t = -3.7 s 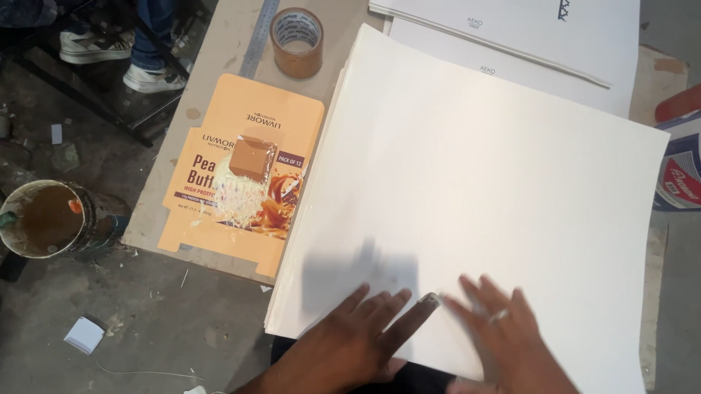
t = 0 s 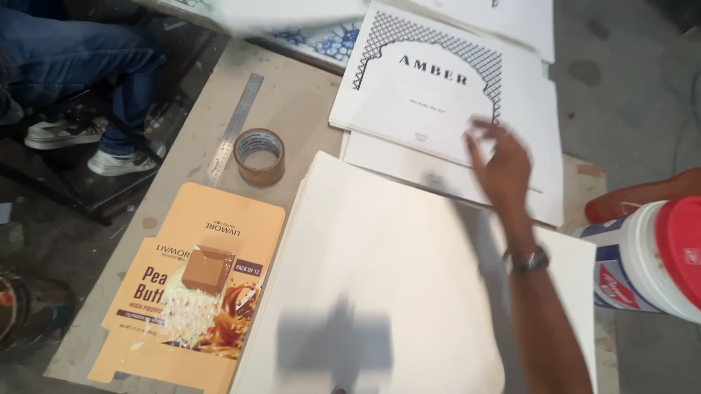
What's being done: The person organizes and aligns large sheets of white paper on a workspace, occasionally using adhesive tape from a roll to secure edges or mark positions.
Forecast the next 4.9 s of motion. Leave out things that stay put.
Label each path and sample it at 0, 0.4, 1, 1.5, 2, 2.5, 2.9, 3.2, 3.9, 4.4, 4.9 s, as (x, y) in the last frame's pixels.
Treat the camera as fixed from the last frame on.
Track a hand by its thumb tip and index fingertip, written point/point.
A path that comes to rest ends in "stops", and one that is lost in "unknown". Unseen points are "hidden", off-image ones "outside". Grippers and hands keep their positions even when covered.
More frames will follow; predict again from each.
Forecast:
right hand: (465, 138)/(474, 124) (362, 282)/(365, 265) (356, 283)/(359, 252) (358, 286)/(364, 252) (361, 286)/(366, 251) (362, 285)/(367, 250) (361, 285)/(366, 251) (363, 284)/(368, 250) (364, 284)/(371, 250) (354, 295)/(364, 255) (353, 297)/(364, 254)

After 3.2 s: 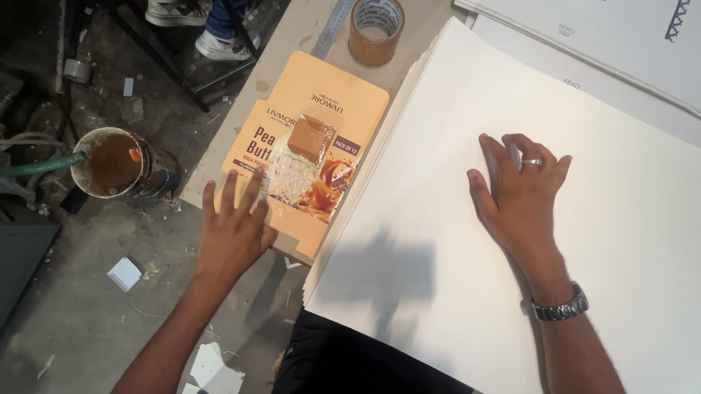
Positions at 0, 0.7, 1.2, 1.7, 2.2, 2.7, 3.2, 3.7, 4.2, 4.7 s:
left hand: (262, 221)/(257, 201) (263, 196)/(281, 179) (422, 65)/(428, 39) (430, 75)/(433, 22) (426, 71)/(425, 22) (431, 58)/(441, 36) (423, 60)/(429, 58) (431, 35)/(447, 27) (412, 60)/(421, 60) (425, 46)/(441, 36)
right hand: (473, 175)/(486, 141) (473, 176)/(487, 143) (460, 186)/(476, 148) stops

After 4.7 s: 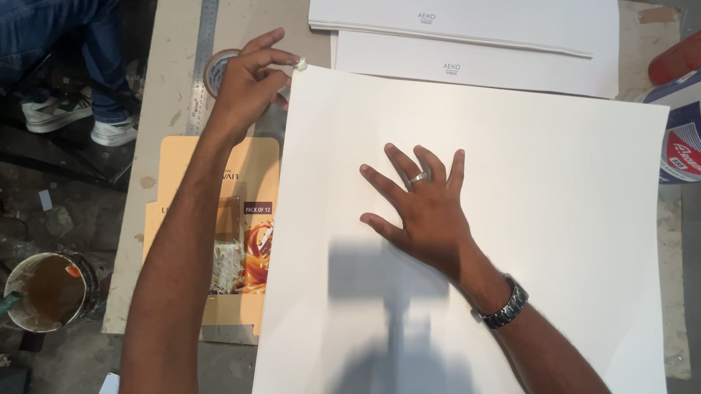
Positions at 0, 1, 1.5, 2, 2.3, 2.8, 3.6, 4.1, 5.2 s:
left hand: (285, 80)/(296, 63) (268, 332)/(275, 333) outside outside outside (264, 147)/(288, 122) (273, 104)/(295, 94) (278, 315)/(275, 299) outside/(382, 378)
right hand: (363, 219)/(366, 172) (375, 227)/(377, 180) (379, 228)/(383, 183) (377, 226)/(382, 181) (377, 226)/(389, 174) (363, 226)/(377, 169) (364, 226)/(378, 167) (372, 229)/(384, 171) (396, 300)/(397, 269)

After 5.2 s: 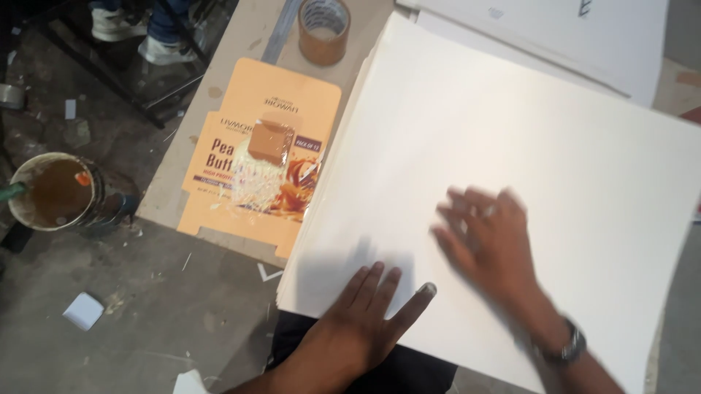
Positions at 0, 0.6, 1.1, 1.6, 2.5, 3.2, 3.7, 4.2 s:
large white paper sheet with black print on one side: (493, 208) (499, 167) (582, 103) (585, 84) (572, 50) outside outside outside
left hand: (394, 329)/(424, 289) (405, 315)/(434, 314) (356, 327)/(355, 307) (383, 309)/(361, 258) (382, 304)/(366, 271) (378, 290)/(375, 279) unknown
right hand: (436, 238)/(442, 213) (460, 321)/(442, 262) (526, 183)/(516, 173) (549, 118)/(534, 137) (606, 125)/(585, 115) outside (468, 47)/(479, 21) (464, 75)/(469, 35)

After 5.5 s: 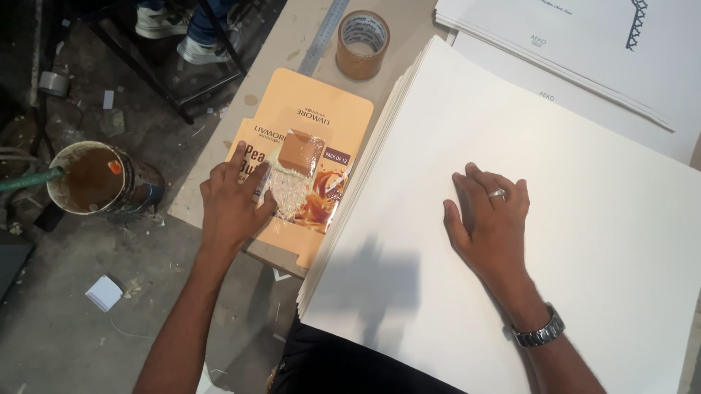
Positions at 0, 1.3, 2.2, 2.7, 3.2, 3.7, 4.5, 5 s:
left hand: (268, 197)/(263, 168) (342, 150)/(362, 122) (413, 73)/(415, 21) (418, 62)/(426, 40) (415, 58)/(419, 46) (408, 50)/(417, 40) (431, 37)/(452, 1) (409, 36)/outside
right hand: (448, 206)/(457, 178) (445, 203)/(458, 174) (437, 209)/(449, 169) stops

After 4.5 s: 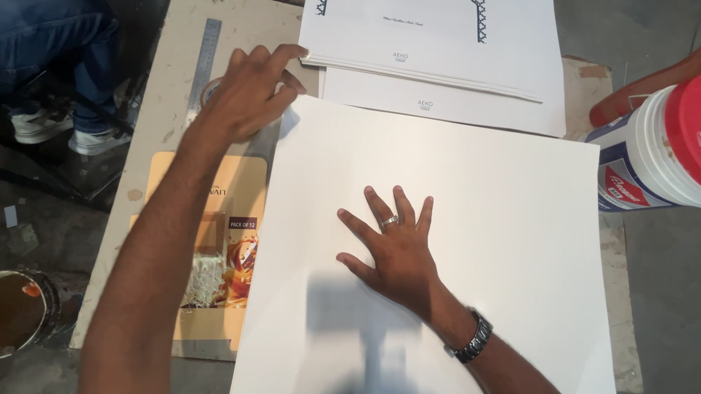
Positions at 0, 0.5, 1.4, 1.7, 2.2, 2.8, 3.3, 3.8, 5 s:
left hand: (290, 93)/(299, 55) (270, 97)/(279, 54) (284, 95)/(290, 92) (273, 92)/(290, 85) (279, 122)/(287, 119) (274, 113)/(286, 105) (270, 161)/(281, 151) (250, 259)/(264, 252) (221, 375)/(243, 356)

